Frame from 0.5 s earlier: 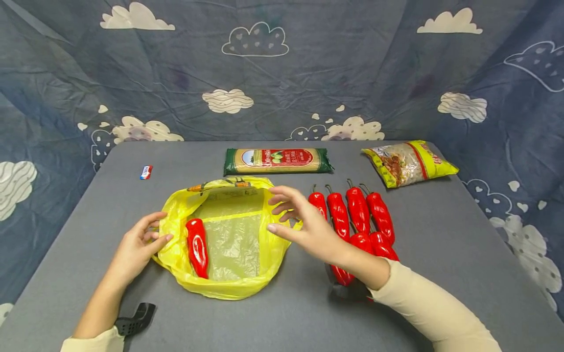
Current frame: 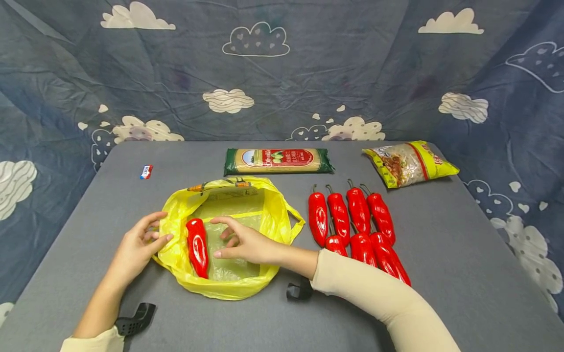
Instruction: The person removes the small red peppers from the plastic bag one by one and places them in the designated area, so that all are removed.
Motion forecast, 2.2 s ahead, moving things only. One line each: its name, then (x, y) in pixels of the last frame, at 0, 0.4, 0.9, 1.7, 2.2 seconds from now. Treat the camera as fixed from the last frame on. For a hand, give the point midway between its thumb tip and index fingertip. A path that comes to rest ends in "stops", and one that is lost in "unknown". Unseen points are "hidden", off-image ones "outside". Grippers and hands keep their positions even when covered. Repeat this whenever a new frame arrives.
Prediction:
small red pepper: (197, 247) (197, 247) (197, 249) (220, 247) (288, 235)
right hand: (222, 236) (210, 238) (199, 244) (222, 243) (297, 235)

